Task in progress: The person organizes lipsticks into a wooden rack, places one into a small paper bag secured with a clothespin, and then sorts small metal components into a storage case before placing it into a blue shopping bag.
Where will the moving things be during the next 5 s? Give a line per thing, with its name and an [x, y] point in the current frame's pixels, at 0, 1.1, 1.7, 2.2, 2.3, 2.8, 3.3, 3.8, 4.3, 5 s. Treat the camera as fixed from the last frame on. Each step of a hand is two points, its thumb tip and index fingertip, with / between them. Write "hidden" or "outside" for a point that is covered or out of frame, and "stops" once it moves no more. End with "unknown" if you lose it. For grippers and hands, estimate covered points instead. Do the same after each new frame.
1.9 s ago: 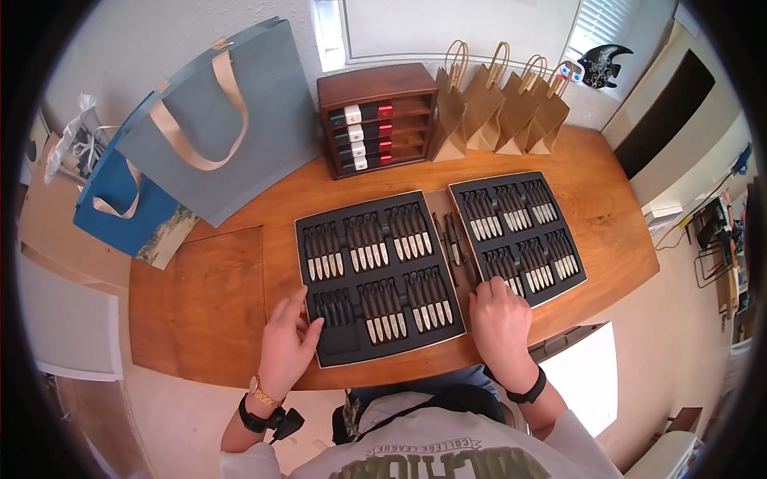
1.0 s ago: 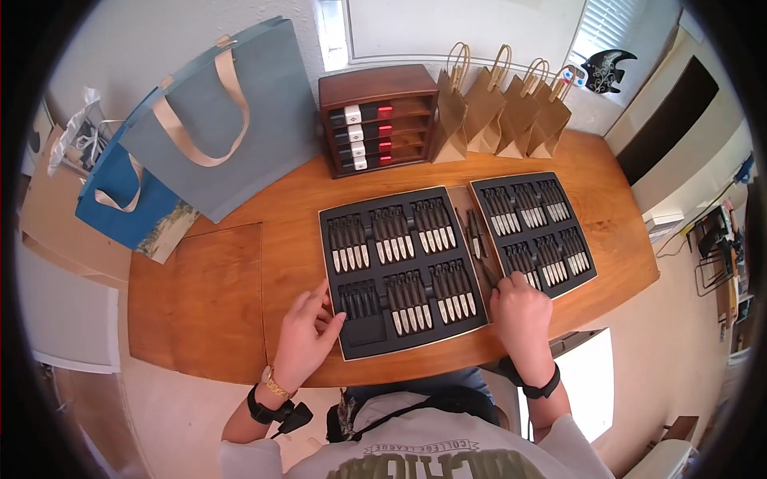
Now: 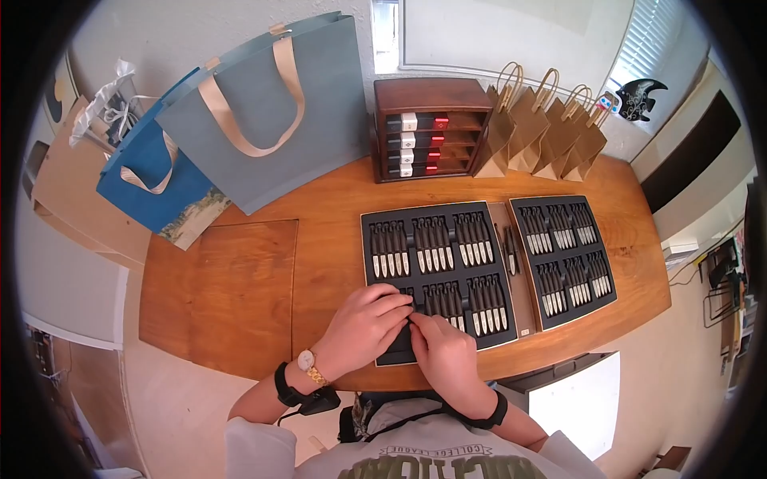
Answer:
dark wrapped stick with a silver tip: [500, 247] [500, 247] [506, 271] [453, 318] [432, 322] [403, 317] stops
left hand: [401, 324]/[408, 310] [402, 348]/[415, 339] [399, 346]/[406, 339] [397, 329]/[402, 320] [395, 322]/[398, 311] [386, 316]/[389, 306] [391, 320]/[400, 307] [396, 325]/[404, 311] [395, 331]/[405, 315] [390, 339]/[396, 328]
right hand: [416, 328]/[416, 316] [518, 297]/[516, 282] [512, 299]/[520, 281] [484, 334]/[486, 326] [460, 340]/[462, 333] [421, 355]/[416, 341] [416, 355]/[410, 346] [413, 355]/[410, 345] [426, 353]/[422, 342] [512, 289]/[509, 268]

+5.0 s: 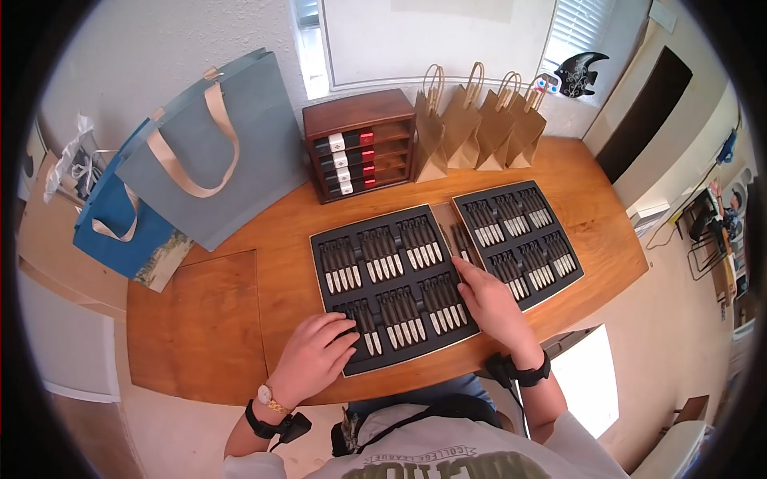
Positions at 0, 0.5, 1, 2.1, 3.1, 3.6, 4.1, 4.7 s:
dark wrapped stick with a silver tip: [457, 242] [457, 258] [378, 328] [356, 330] stops
dark wrapped stick with a silver tip: [463, 243] [463, 243] [463, 243] [463, 243] [463, 243] [455, 253] [379, 316] [347, 334]
left hand: [351, 350]/[354, 339] [347, 349]/[350, 338] [338, 343]/[340, 329] [348, 334]/[354, 321] [351, 355]/[353, 339] [349, 356]/[349, 344] [339, 340]/[340, 329] [339, 335]/[341, 325]
right hand: [464, 284]/[457, 264] [467, 284]/[468, 268] [397, 346]/[393, 335] [367, 356]/[371, 350] [445, 307]/[445, 283] [455, 291]/[462, 268] [402, 354]/[398, 328] [362, 375]/[351, 360]

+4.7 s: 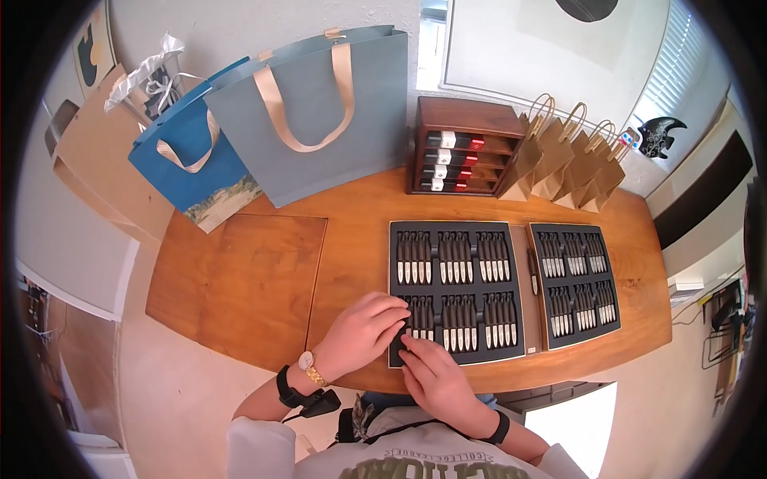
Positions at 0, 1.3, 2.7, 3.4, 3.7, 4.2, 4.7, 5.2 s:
dark wrapped stick with a silver tip: [532, 271] [532, 271] [526, 292] [404, 330] stops
left hand: [399, 325]/[405, 316] [396, 334]/[406, 324] [398, 341]/[400, 334] [393, 338]/[401, 321] [389, 333]/[408, 318] [392, 334]/[406, 323] [399, 333]/[410, 324] [392, 332]/[399, 323]
right hand: [409, 369]/[405, 352] [419, 370]/[412, 354] [529, 327]/[533, 312] [412, 359]/[410, 333] [407, 359]/[405, 337] [409, 366]/[409, 343] [410, 372]/[408, 344] [451, 364]/[450, 342]

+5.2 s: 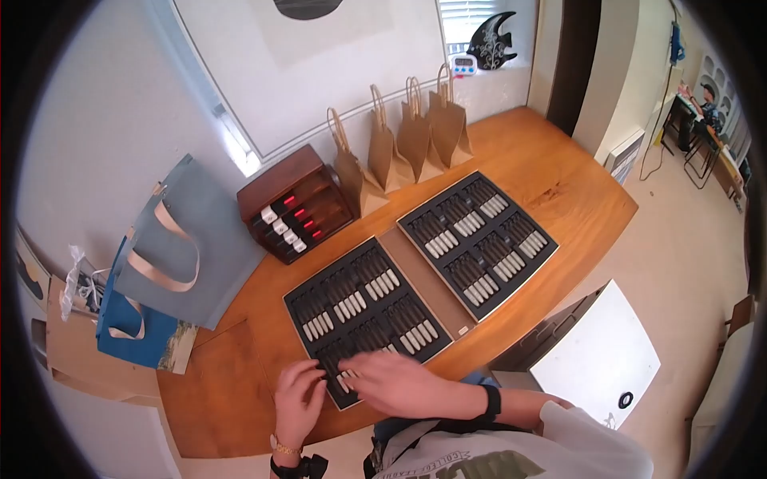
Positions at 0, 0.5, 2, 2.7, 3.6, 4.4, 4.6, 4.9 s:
brown hinged storage case with black trays: [422, 285] [420, 284] [414, 252] [415, 300] [410, 302] [354, 402] [326, 442] [318, 448]
bright blue shopping bag with landscape print: [138, 323] [138, 323] [138, 323] [138, 323] [138, 333] [204, 408] [211, 404] [219, 413]
left hand: [319, 384]/[319, 375] [312, 368]/[296, 343] [461, 355]/[404, 298] [425, 403]/[429, 356] [118, 368]/[106, 364] outside outside outside
right hand: [373, 387]/[356, 372] [531, 239]/[546, 221] [448, 273]/[420, 239] [482, 329]/[466, 304] [472, 327]/[462, 316] [408, 393]/[378, 380] [342, 421]/[335, 422] [295, 407]/[293, 420]

